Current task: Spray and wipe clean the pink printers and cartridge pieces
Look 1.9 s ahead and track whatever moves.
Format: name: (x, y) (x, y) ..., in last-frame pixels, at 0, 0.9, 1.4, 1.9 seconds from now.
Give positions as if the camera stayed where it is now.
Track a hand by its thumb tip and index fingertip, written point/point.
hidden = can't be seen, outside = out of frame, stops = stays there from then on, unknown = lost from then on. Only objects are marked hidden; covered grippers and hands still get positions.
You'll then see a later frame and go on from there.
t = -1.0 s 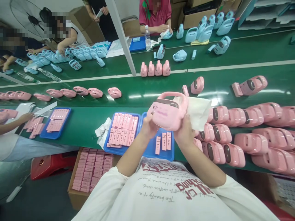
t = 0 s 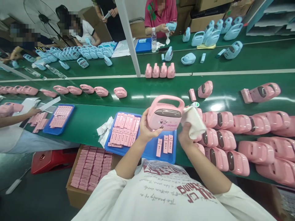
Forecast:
pink printer with handle: (166, 114) (171, 111) (168, 103) (162, 93)
white wiping cloth: (178, 116) (183, 106) (175, 98) (168, 89)
left hand: (163, 129)/(152, 108) (158, 129)/(153, 124) (157, 125)/(156, 123) unknown

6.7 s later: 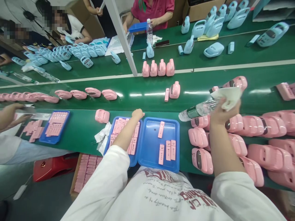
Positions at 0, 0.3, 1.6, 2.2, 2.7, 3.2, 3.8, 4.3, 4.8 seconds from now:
white wiping cloth: hidden (193, 110) (183, 155) (163, 127) (203, 130) (158, 145) (166, 128) (195, 143) (206, 148)
clear plastic bottle: hidden (186, 118) (192, 115) stops
pink cartridge piece: hidden (143, 113) (152, 125) (160, 147) (160, 124) (165, 124) (161, 123) (157, 121) (152, 121)
left hand: (145, 113)/(142, 113) (145, 119)/(142, 109) (131, 120)/(159, 121) (154, 120)/(168, 126) (155, 116)/(167, 124) (163, 122)/(173, 126) (164, 121)/(170, 121) (152, 113)/(165, 115) (159, 126)/(155, 120)

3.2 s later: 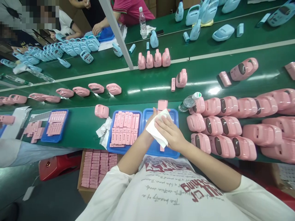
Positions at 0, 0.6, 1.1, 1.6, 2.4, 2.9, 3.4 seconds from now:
white wiping cloth: (158, 128) (164, 111) (193, 128) (203, 131) (155, 84) (157, 81) (142, 91)
pink cartridge piece: (162, 107) (158, 105) (155, 104) (151, 109) (145, 87) (152, 85) (152, 85)
pink printer with handle: (196, 123) (196, 123) (196, 123) (196, 123) (152, 82) (152, 83) (157, 81)
pink printer with handle: (114, 89) (114, 89) (114, 89) (114, 89) (114, 89) (93, 73) (106, 91)
left hand: (161, 108)/(170, 112) (162, 107)/(168, 108) (150, 100)/(162, 101) (157, 114)/(153, 109) (148, 86)/(146, 86) (121, 87)/(118, 85) (130, 100)/(130, 98)
right hand: (159, 131)/(156, 119) (161, 126)/(163, 111) (193, 125)/(192, 125) (201, 124)/(204, 125) (153, 79)/(154, 82) (156, 77)/(157, 79) (144, 93)/(141, 92)

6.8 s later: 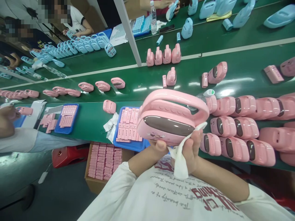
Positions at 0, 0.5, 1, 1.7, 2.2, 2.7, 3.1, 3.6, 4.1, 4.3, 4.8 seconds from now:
white wiping cloth: hidden (169, 142) (203, 115) (214, 109) (198, 92) (209, 93) (196, 112) (172, 110) (189, 113) (199, 121) (184, 107)
pink printer with handle: hidden (172, 117) (173, 109) (180, 109) (185, 110) (182, 106) (180, 102) (178, 129) (180, 128) (186, 126) (174, 108)

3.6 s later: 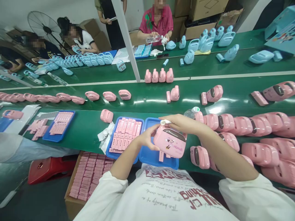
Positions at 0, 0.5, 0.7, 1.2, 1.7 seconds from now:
white wiping cloth: (165, 122) (180, 126) (188, 134) (176, 120) (151, 96)
pink cartridge piece: hidden (161, 126) (161, 126) (157, 124) (140, 96)
pink printer with handle: (170, 140) (166, 135) (171, 133) (159, 114) (142, 92)
left hand: (159, 153)/(166, 124) (165, 155)/(168, 128) (168, 146)/(166, 130) (159, 128)/(157, 127) (143, 100)/(141, 99)
right hand: (164, 124)/(157, 120) (178, 130)/(177, 129) (185, 135)/(183, 134) (170, 117)/(173, 118) (149, 93)/(151, 94)

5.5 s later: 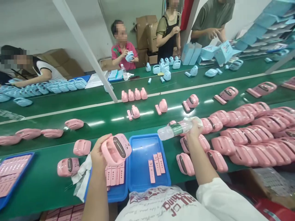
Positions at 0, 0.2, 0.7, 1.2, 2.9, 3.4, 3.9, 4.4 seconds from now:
white wiping cloth: (195, 122) (174, 120) (171, 115) (151, 149) (153, 164) (160, 149) (155, 140) (152, 134)
clear plastic bottle: (175, 130) (168, 126) (163, 129) stops
pink printer with handle: (117, 149) (121, 149) (138, 148) (142, 151) (148, 137) (144, 141) (151, 146) (155, 153)
left hand: (111, 142)/(111, 135) (116, 140)/(118, 133) (140, 136)/(137, 126) (144, 134)/(143, 126) unknown
right hand: (192, 115)/(190, 113) (176, 116)/(176, 113) (170, 114)/(166, 114) (151, 166)/(142, 152) (155, 176)/(140, 172) (157, 165)/(152, 147) unknown

